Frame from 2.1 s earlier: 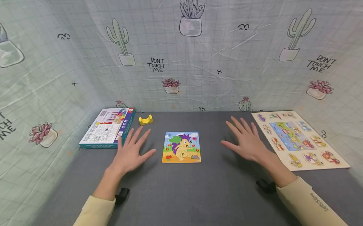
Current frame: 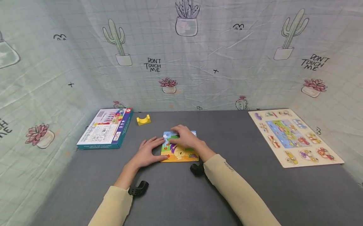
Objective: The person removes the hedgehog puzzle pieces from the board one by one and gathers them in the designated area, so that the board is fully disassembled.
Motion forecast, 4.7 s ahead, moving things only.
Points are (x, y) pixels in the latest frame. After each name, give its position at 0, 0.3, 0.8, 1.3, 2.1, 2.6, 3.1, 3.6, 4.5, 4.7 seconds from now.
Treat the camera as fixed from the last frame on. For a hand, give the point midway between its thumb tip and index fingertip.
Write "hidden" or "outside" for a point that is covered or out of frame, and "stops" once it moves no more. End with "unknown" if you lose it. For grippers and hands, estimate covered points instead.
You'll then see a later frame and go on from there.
puzzle piece with blue sky and green leaves: (170, 136) (170, 136) (169, 137) (169, 136) (170, 135) (171, 134) (178, 130) (195, 130) (203, 132) (203, 133)
right hand: (168, 135) (168, 137) (168, 138) (168, 137) (168, 134) (168, 133) (176, 129) (193, 128) (202, 129) (202, 129)

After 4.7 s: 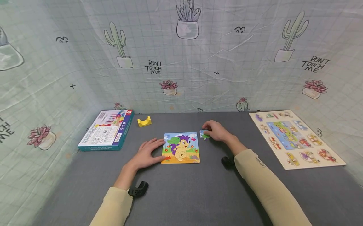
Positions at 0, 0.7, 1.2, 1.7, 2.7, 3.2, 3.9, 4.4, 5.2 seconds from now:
puzzle piece with green leaves and purple spines: (181, 137) (181, 137) (181, 137) (181, 137) (181, 137) (180, 137) (180, 137) (179, 137) (190, 132)
right hand: (203, 131) (202, 135) (199, 132) (180, 135) (178, 141) (177, 140) (178, 136) (178, 135) (190, 130)

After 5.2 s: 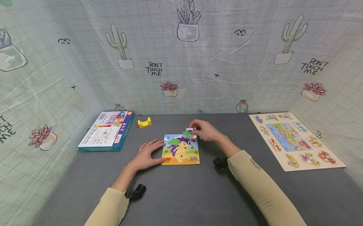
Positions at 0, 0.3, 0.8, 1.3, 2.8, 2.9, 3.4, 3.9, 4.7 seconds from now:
puzzle piece with green leaves and purple spines: (190, 133) (198, 132) (208, 132) (216, 133) stops
right hand: (190, 131) (197, 130) (208, 130) (215, 132) (217, 136) (217, 135) (215, 133) (202, 130) (186, 138)

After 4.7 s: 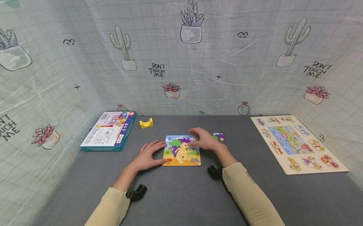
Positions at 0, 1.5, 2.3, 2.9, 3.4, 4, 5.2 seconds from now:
puzzle piece with cloud and pink butterfly: (192, 139) (192, 139) (192, 136) (205, 134) (217, 132) (228, 134) (231, 136)
right hand: (187, 139) (188, 140) (191, 134) (204, 131) (217, 130) (227, 132) (229, 137)

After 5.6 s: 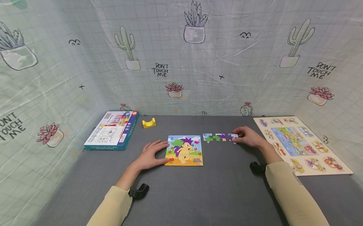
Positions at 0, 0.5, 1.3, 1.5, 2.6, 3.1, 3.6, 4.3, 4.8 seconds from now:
puzzle piece with red flowers and purple spines: (174, 149) (174, 149) (174, 149) (174, 149) (174, 149) (173, 149) (174, 148) (178, 145) (189, 140)
right hand: (232, 136) (220, 131) (183, 135) (180, 136) (175, 149) (174, 150) (175, 146) (179, 140) (191, 136)

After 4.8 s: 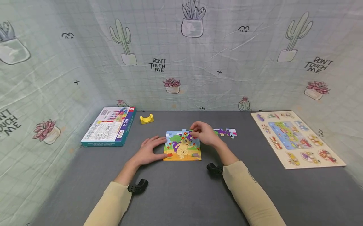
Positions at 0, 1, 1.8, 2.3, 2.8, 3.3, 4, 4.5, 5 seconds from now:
puzzle piece with red flowers and purple spines: (188, 136) (207, 141) (207, 143) (207, 143) (208, 143) (208, 143) (207, 143) (207, 143) hidden
right hand: (190, 132) (209, 138) (209, 140) (209, 144) (209, 144) (209, 143) (207, 140) (198, 136) (187, 137)

